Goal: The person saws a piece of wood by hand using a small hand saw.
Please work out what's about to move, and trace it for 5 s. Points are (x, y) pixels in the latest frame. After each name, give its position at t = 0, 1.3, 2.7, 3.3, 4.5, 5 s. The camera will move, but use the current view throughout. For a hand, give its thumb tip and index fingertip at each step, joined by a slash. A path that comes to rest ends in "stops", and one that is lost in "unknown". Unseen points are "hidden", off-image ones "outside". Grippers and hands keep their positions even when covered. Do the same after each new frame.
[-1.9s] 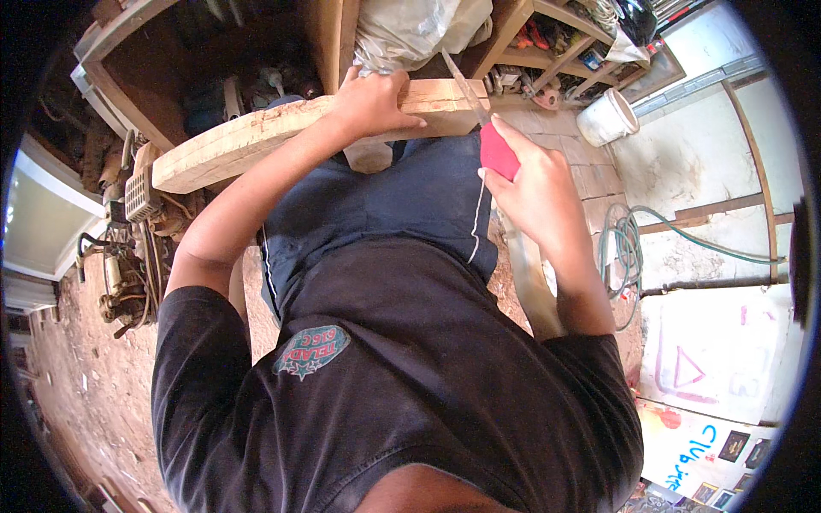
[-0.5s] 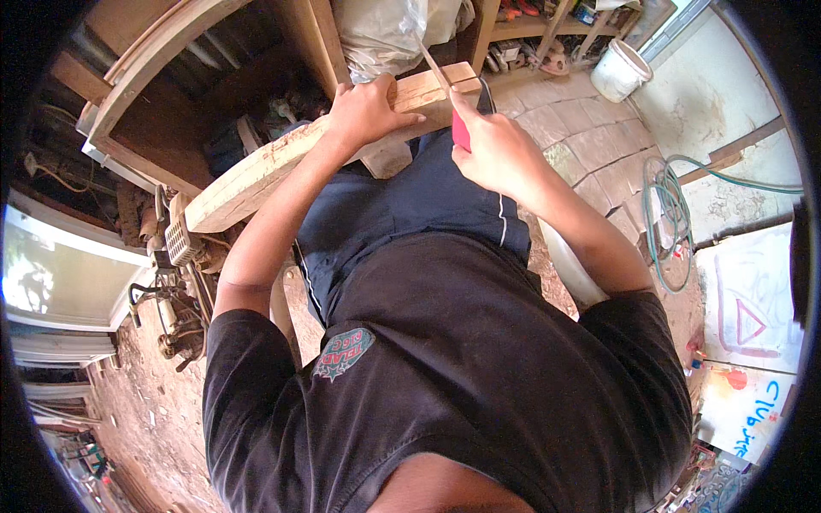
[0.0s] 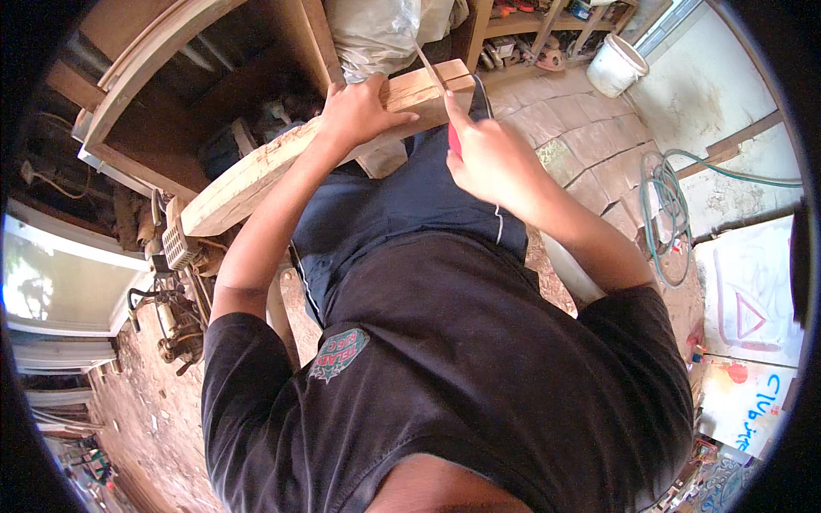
long wooden beam: (305, 144) (304, 147) (308, 141) (309, 142) (303, 142) (313, 124)
small hand saw with red handle: (450, 113) (439, 97) (466, 115) (471, 106) (473, 97) (486, 86)
left hand: (415, 119)/(379, 94) (418, 122)/(382, 96) (415, 118)/(380, 92) (416, 122)/(381, 96) (415, 118)/(380, 90) (402, 104)/(360, 81)
right hand: (455, 150)/(457, 93) (446, 130)/(447, 78) (474, 146)/(481, 132) (472, 137)/(464, 125) (481, 84)/(461, 123) (481, 90)/(468, 108)

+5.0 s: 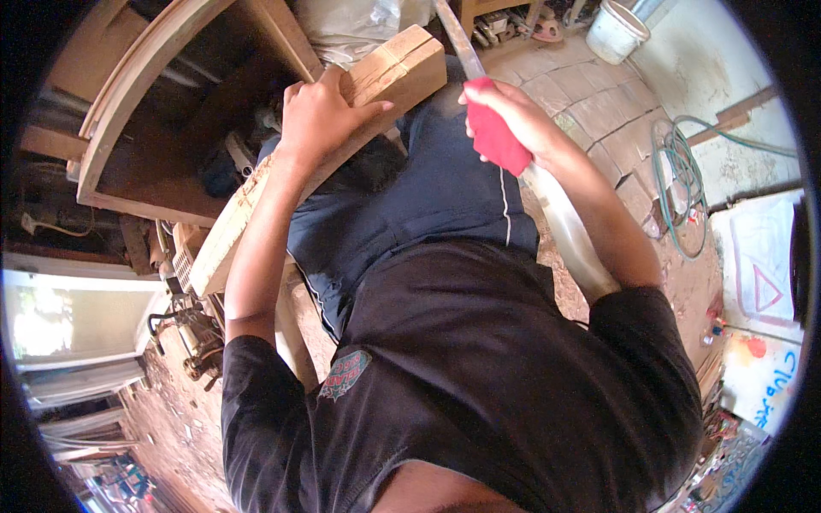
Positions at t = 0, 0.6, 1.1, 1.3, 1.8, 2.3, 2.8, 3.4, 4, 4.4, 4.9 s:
long wooden beam: (298, 141) (306, 157) (313, 159) (308, 159) (306, 176) (273, 179) (265, 234) (263, 227) (279, 215) (275, 213) (269, 199)
small hand saw with red handle: (477, 80) (488, 120) (465, 44) (446, 41) (451, 41) (432, 46) (352, 88) (354, 97) (375, 90) (366, 95) (360, 94)
left hand: (389, 107)/(341, 87) (385, 111)/(346, 99) (392, 111)/(357, 96) (379, 118)/(343, 92) (282, 224)/(253, 194) (254, 224)/(229, 194) (237, 296)/(211, 272) (234, 287)/(208, 259) (252, 271)/(223, 244) (250, 256)/(216, 232) (344, 140)/(309, 131)
right hand: (472, 86)/(461, 105) (477, 155)/(483, 131) (453, 72)/(455, 54) (446, 67)/(437, 56) (450, 71)/(439, 60) (431, 67)/(422, 58) (354, 108)/(342, 102) (362, 115)/(354, 89) (377, 109)/(374, 101) (378, 110)/(359, 81) (371, 110)/(352, 81)

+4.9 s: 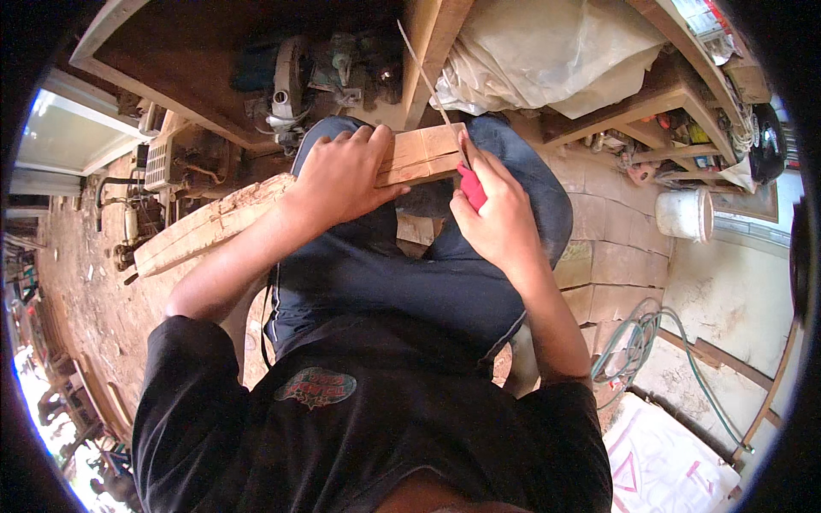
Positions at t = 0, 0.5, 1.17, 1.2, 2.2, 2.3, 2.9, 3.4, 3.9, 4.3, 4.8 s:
long wooden beam: (285, 195) (298, 206) (301, 204) (300, 205) (295, 193) stops
small hand saw with red handle: (463, 160) (485, 204) (458, 203) (456, 198) (464, 231) (459, 213) (469, 237) (480, 218) (512, 179) (472, 187) (460, 186)
left hand: (406, 187)/(377, 145) (413, 183)/(388, 148) (413, 188)/(394, 149) (413, 189)/(394, 149) (414, 179)/(391, 142) stops
right hand: (459, 190)/(467, 137) (490, 210)/(474, 223) (463, 219)/(468, 168) (462, 219)/(467, 168) (460, 236)/(466, 179) (461, 225)/(466, 168) (468, 243)/(470, 187) (473, 258)/(499, 181) (506, 237)/(525, 181) (481, 241)/(486, 181) (465, 241)/(468, 181)

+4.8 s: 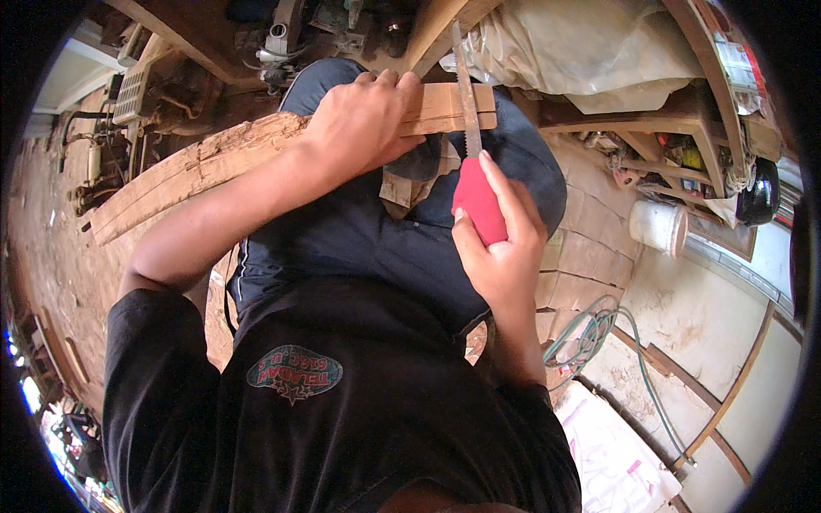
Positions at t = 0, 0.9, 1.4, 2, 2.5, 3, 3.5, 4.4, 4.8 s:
long wooden beam: (276, 139) (281, 144) (279, 139) (271, 124) (273, 126) (274, 123) (272, 117) stops
small hand saw with red handle: (475, 156) (471, 152) (467, 164) (476, 207) (483, 213) (480, 206) (482, 216) (479, 221) (470, 193)
left hand: (416, 138)/(402, 92) (415, 143)/(408, 97) (415, 134)/(402, 89) (416, 119)/(385, 79) (418, 120)/(392, 80) (417, 119)/(385, 78) (416, 112)/(381, 77) (418, 120)/(388, 75) (413, 120)/(386, 69)
right hand: (467, 215)/(487, 153) (465, 209)/(483, 149) (464, 217)/(481, 158) (472, 266)/(486, 201) (484, 273)/(496, 207) (484, 266)/(491, 204) (476, 272)/(490, 205) (477, 275)/(483, 213) (471, 265)/(477, 202)

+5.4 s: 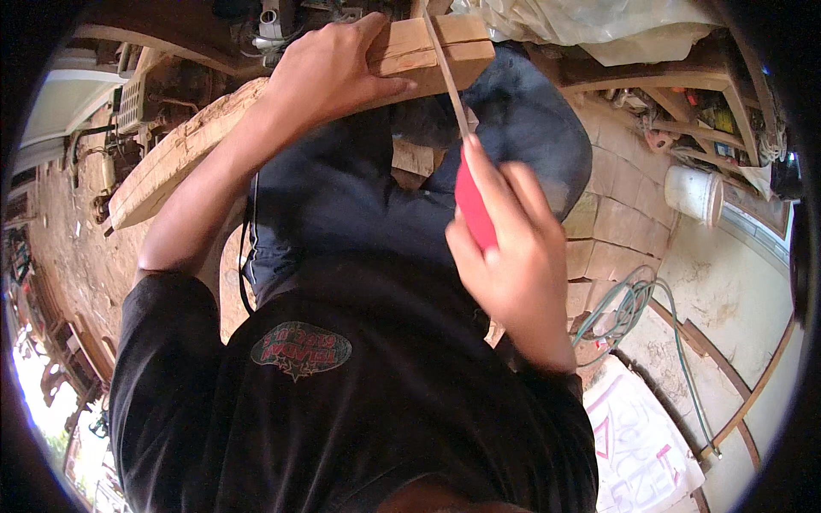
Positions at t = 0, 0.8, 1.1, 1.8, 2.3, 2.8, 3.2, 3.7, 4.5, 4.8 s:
small hand saw with red handle: (467, 141) (484, 174) (481, 169) (476, 151) (477, 154) (471, 139) (469, 133) (475, 151) (463, 128) (462, 124)
right hand: (477, 224)/(475, 150) (478, 231)/(486, 151) (475, 222)/(484, 142) (476, 216)/(481, 142) (480, 214)/(483, 142) (473, 208)/(477, 134) (476, 201)/(478, 130) (470, 208)/(482, 135) (470, 194)/(473, 126) (465, 188)/(471, 120)

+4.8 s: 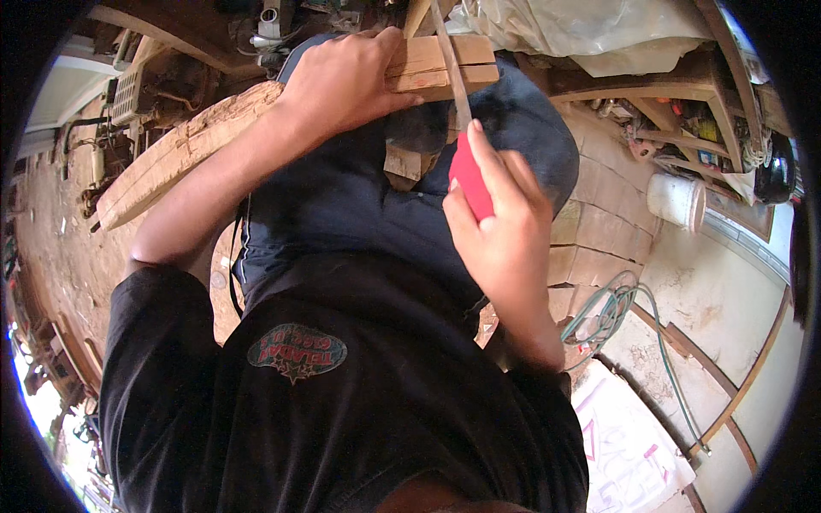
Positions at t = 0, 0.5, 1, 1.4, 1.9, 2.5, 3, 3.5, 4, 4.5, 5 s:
small hand saw with red handle: (466, 131) (469, 148) (468, 132) (472, 136) (467, 138) (545, 121) (551, 116) (540, 125) (504, 149) (476, 158) (476, 180)
left hand: (420, 96)/(387, 46) (419, 95)/(385, 49) (419, 97)/(389, 55) (424, 107)/(394, 62) (418, 93)/(387, 42) (414, 94)/(380, 42) (402, 89)/(360, 46) (398, 92)/(368, 46) (408, 99)/(369, 56) (422, 96)/(390, 57) (420, 99)/(395, 59)
right hand: (465, 192)/(475, 127) (468, 199)/(479, 134) (468, 187)/(475, 127) (467, 192)/(480, 129) (459, 194)/(483, 128) (522, 157)/(530, 129) (531, 156)/(531, 127) (519, 173)/(526, 134) (492, 201)/(519, 138) (471, 215)/(484, 143) (471, 233)/(483, 165)

